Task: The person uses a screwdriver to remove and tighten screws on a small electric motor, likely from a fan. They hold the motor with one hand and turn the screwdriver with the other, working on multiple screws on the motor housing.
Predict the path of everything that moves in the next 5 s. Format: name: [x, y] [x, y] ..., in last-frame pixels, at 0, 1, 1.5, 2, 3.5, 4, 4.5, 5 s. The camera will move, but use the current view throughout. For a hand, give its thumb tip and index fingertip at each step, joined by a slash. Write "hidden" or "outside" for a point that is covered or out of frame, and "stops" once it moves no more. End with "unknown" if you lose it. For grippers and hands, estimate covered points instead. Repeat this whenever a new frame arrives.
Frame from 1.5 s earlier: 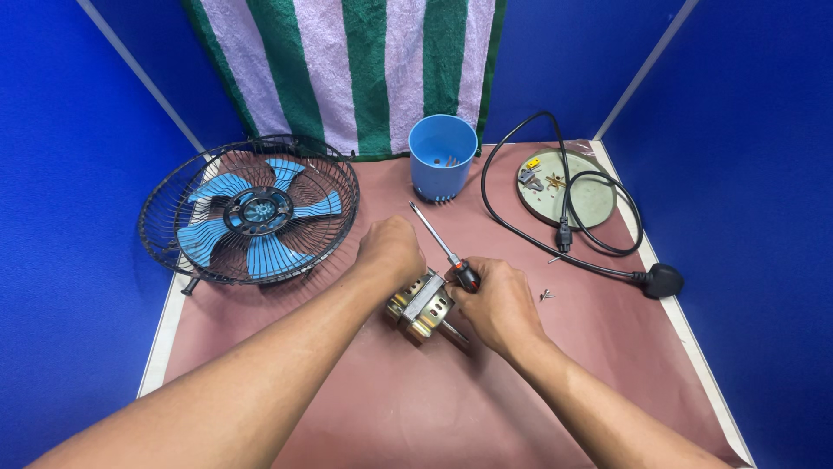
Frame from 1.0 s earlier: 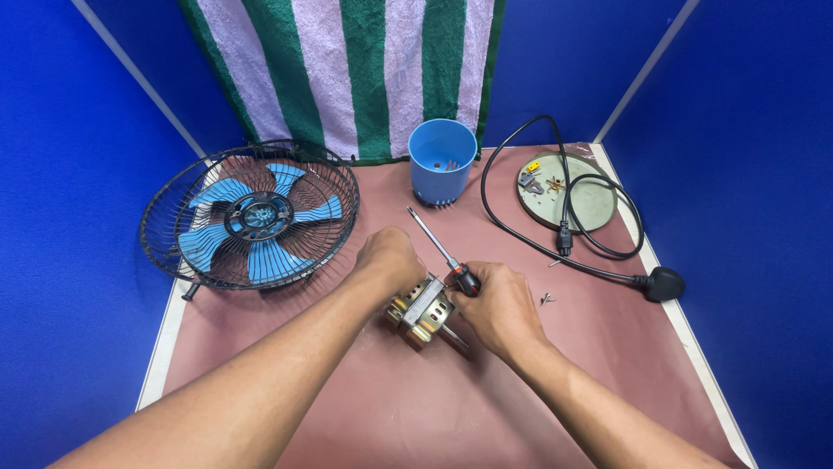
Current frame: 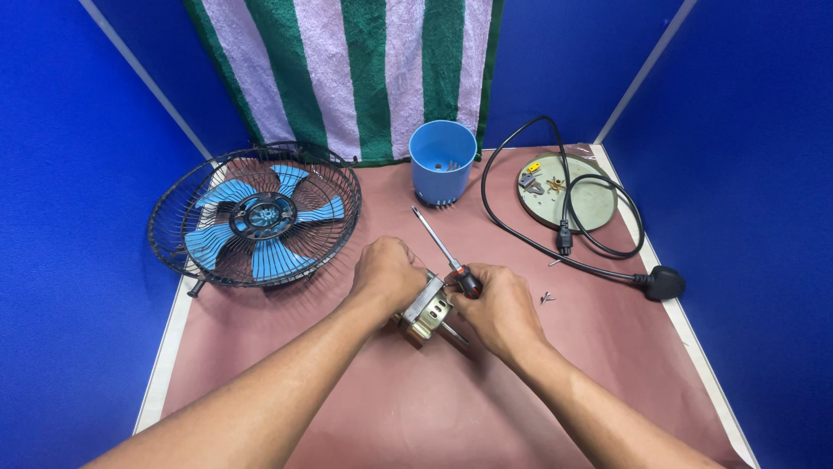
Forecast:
small metal electric motor: [423, 307] [425, 309] [424, 310] [425, 310] [433, 302] [434, 299] [430, 285] [428, 272]
black and red screwdriver: [452, 261] [454, 257] [454, 258] [454, 259] [459, 261] [461, 256] [481, 272] [496, 272]
left hand: [420, 273]/[412, 275] [423, 276]/[422, 278] [427, 272]/[423, 277] [425, 274]/[423, 278] [449, 327]/[425, 275] [449, 313]/[426, 275] [443, 284]/[418, 256] [439, 266]/[414, 246]
right hand: [451, 296]/[450, 285] [450, 291]/[455, 289] [451, 288]/[460, 293] [450, 287]/[460, 292] [452, 292]/[458, 297] [448, 289]/[451, 294] [497, 299]/[491, 265] [512, 292]/[504, 271]

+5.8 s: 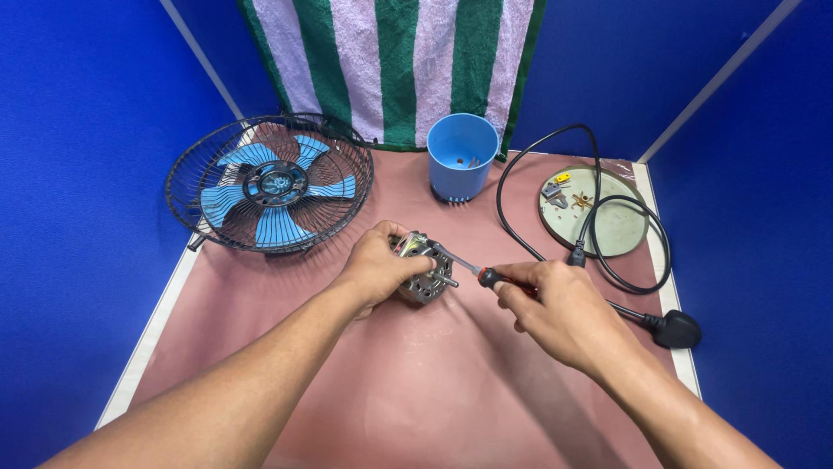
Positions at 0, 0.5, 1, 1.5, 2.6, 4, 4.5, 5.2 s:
right hand: [495, 289]/[495, 277] [500, 283]/[502, 297] [497, 285]/[506, 288] [499, 292]/[520, 285] [498, 292]/[516, 300] [505, 301]/[524, 296] [508, 292]/[523, 301] [514, 293]/[527, 300]

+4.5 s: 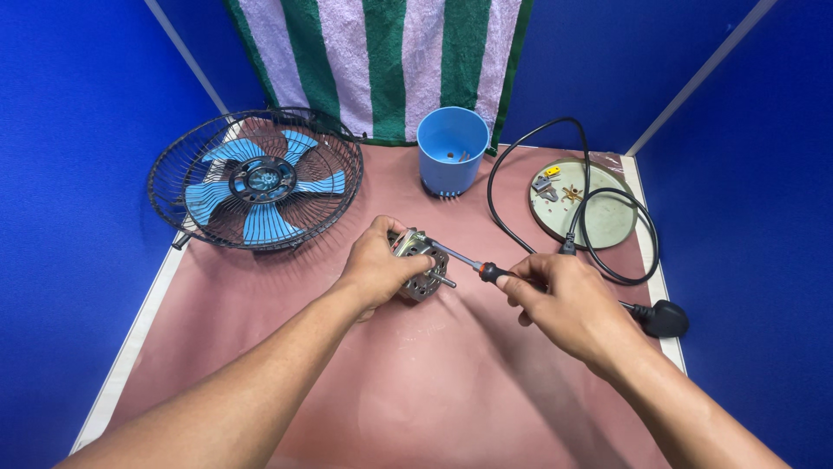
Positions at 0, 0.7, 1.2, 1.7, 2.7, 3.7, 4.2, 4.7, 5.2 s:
right hand: [498, 285]/[513, 293] [503, 285]/[516, 291] [502, 273]/[514, 282] [508, 287]/[526, 273] [503, 276]/[524, 287] [511, 288]/[536, 287] [507, 280]/[525, 296] [501, 291]/[523, 283] [506, 291]/[527, 292]

